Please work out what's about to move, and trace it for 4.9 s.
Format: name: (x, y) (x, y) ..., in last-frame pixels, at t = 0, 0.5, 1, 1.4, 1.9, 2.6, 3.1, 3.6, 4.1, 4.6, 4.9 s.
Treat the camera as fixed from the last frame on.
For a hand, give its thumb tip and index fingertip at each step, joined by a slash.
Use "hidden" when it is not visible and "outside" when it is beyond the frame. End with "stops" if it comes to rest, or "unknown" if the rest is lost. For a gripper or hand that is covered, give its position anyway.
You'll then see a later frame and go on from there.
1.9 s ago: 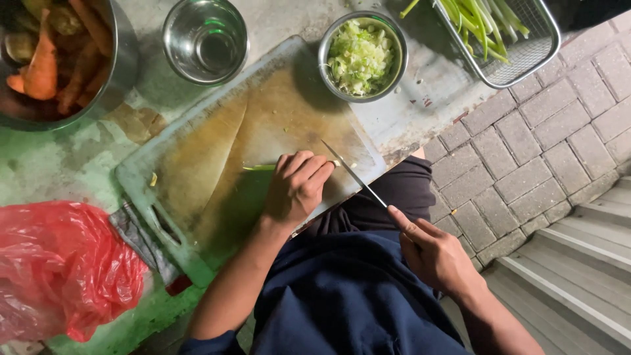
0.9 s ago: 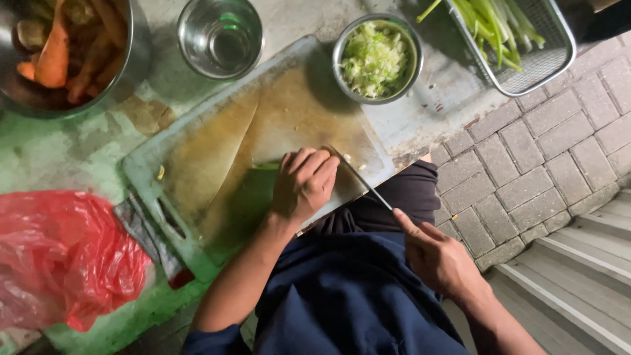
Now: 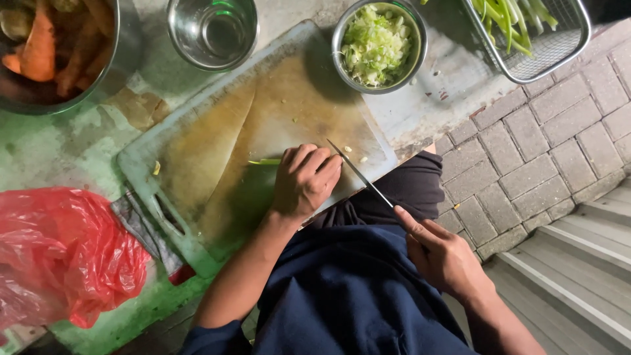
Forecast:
black-handled kitchen knife: (376, 190) (372, 189) (390, 192) (409, 184) (474, 160) (405, 216) (385, 211) (414, 154) (413, 161) (346, 137) (311, 125)
single green onion stalk: (290, 161) (289, 163) (281, 173) (290, 174) (290, 174) (290, 174) (290, 174) (290, 174) (290, 174) (313, 175) (325, 182)
left hand: (329, 153)/(331, 170) (338, 159)/(335, 163) (330, 159)/(336, 159) (377, 185)/(385, 156) (391, 87)/(395, 46) (350, 144)/(340, 165) (356, 155)/(359, 163) (374, 51)/(382, 51) (346, 67)/(349, 62) (317, 175)/(320, 169) (323, 178)/(320, 170)
right hand: (413, 238)/(400, 209) (411, 236)/(394, 206) (420, 228)/(405, 212) (434, 217)/(420, 208) (492, 208)/(486, 190) (434, 255)/(427, 222) (414, 248)/(406, 217) (429, 205)/(434, 162) (440, 218)/(436, 185) (388, 179)/(368, 163) (348, 164)/(338, 145)

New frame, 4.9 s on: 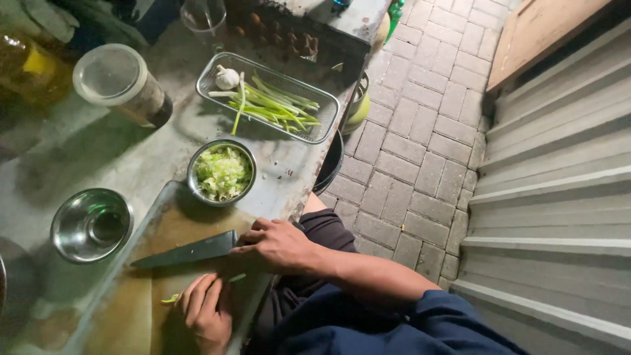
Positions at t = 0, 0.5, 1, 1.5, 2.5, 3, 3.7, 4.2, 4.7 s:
black-handled kitchen knife: (207, 248) (202, 249) (213, 245) (213, 245) (213, 245) (213, 245) (213, 245) (211, 245) (280, 233)
single green onion stalk: (204, 289) (215, 292) (178, 312) (160, 339) (165, 317) (185, 294) (181, 300) (179, 301) (191, 269)
left hand: (226, 285)/(224, 279) (229, 283)/(224, 276) (220, 282)/(218, 281) (216, 290)/(215, 289) (215, 286)/(215, 284) (222, 280)/(219, 276) (219, 280)/(217, 277) (224, 280)/(221, 274) (236, 262)/(243, 257)
right hand: (247, 260)/(230, 251) (243, 255)/(224, 244) (331, 256)/(321, 251) (307, 266)/(301, 265) (302, 281)/(294, 285) (301, 275)/(294, 280) (302, 269)/(291, 272) (260, 250)/(243, 230) (330, 265)/(318, 235)

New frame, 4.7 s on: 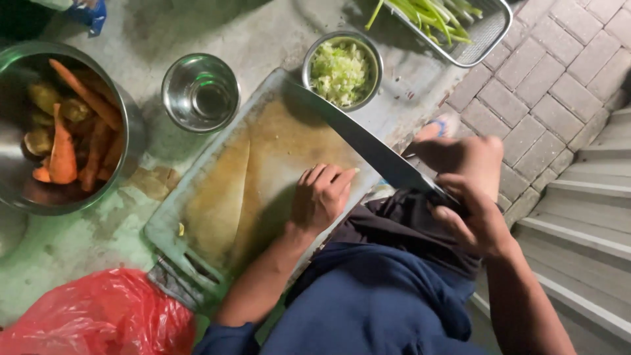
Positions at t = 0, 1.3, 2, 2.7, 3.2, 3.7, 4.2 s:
black-handled kitchen knife: (385, 161) (402, 214) (407, 210) (400, 194) (403, 201) (378, 183) (394, 190)
left hand: (344, 179)/(352, 176) (362, 161)/(364, 168) (364, 160)/(360, 172) (362, 166)/(358, 170) (357, 162)/(354, 172) (359, 163)/(358, 169) (346, 163)/(347, 171)
right hand: (439, 210)/(436, 177) (456, 261)/(438, 237) (450, 248)/(440, 222) (445, 233)/(433, 208) (450, 241)/(439, 216) (425, 220)/(411, 195) (440, 232)/(430, 208)

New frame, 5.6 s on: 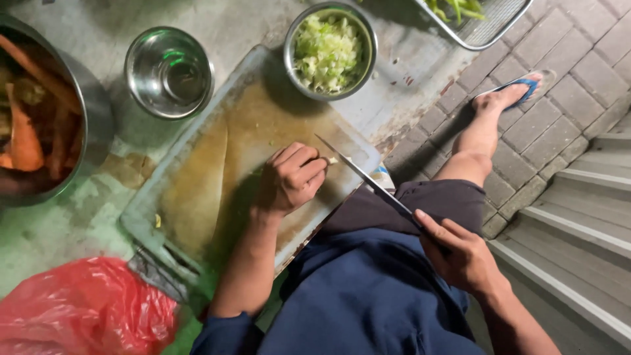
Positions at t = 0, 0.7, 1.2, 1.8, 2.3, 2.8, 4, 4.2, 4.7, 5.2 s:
black-handled kitchen knife: (381, 191) (366, 186) (378, 188) (373, 195) (364, 191) (374, 192) (374, 200) (376, 197) (374, 203) (371, 200)
single green onion stalk: (292, 168) (280, 166) stops
left hand: (316, 159)/(318, 171) (317, 159)/(315, 175) (321, 157)/(314, 174) (313, 160)/(315, 172) (312, 160)/(314, 173) (309, 162)/(310, 178) (310, 161)/(317, 170) (312, 161)/(316, 170) (309, 160)/(312, 175) (306, 160)/(307, 179)
right hand: (424, 241)/(420, 213) (409, 232)/(400, 203) (422, 240)/(416, 210) (423, 249)/(414, 218) (409, 242)/(401, 212) (419, 243)/(412, 217) (425, 256)/(417, 228) (424, 254)/(418, 225) (426, 258)/(417, 230) (419, 255)/(411, 225)

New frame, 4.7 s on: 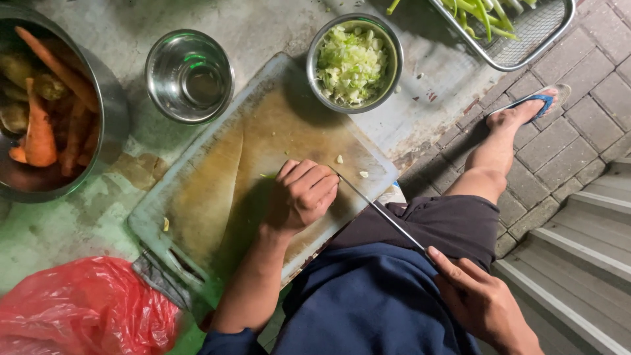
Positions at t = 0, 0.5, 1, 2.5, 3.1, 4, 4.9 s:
black-handled kitchen knife: (388, 219) (385, 216) (387, 214) (381, 213) (377, 208) (376, 205) (382, 213)
left hand: (327, 173)/(329, 189) (324, 173)/(324, 192) (323, 177)/(324, 191) (333, 175)/(337, 184) (333, 172)/(337, 181) (333, 173)/(337, 179) (321, 177)/(322, 189)
right hand: (440, 281)/(433, 251) (433, 276)/(426, 245) (437, 274)/(431, 244) (430, 267)/(419, 238) (422, 260)/(414, 231) (424, 257)/(416, 231) (429, 272)/(423, 245)

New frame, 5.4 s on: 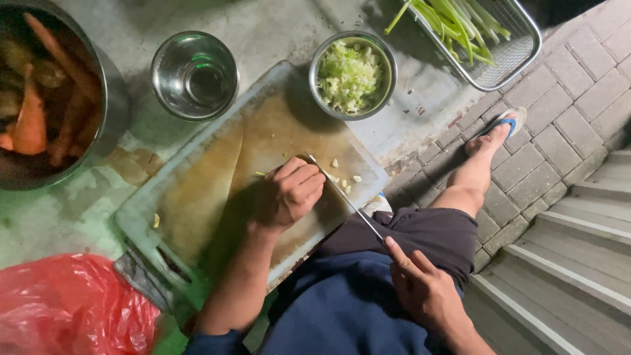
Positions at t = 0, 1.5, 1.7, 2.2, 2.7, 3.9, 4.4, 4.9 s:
black-handled kitchen knife: (359, 212) (371, 222) (372, 217) (374, 209) (387, 201) (421, 133) (487, 174) (412, 218)
single green onion stalk: (284, 177) hidden hidden hidden (304, 171) (319, 201) stops
left hand: (318, 173)/(313, 189) (338, 177)/(340, 183) (341, 180)/(344, 186) (330, 175)/(334, 181) (340, 179)/(341, 175) (402, 154)/(411, 100) (361, 109)/(360, 64) (346, 172)/(347, 162)
right hand: (398, 267)/(390, 241) (413, 276)/(405, 248) (409, 261)/(401, 237) (408, 265)/(404, 235) (425, 260)/(421, 237) (448, 192)/(450, 175) (511, 241)/(526, 225) (449, 270)/(438, 242)

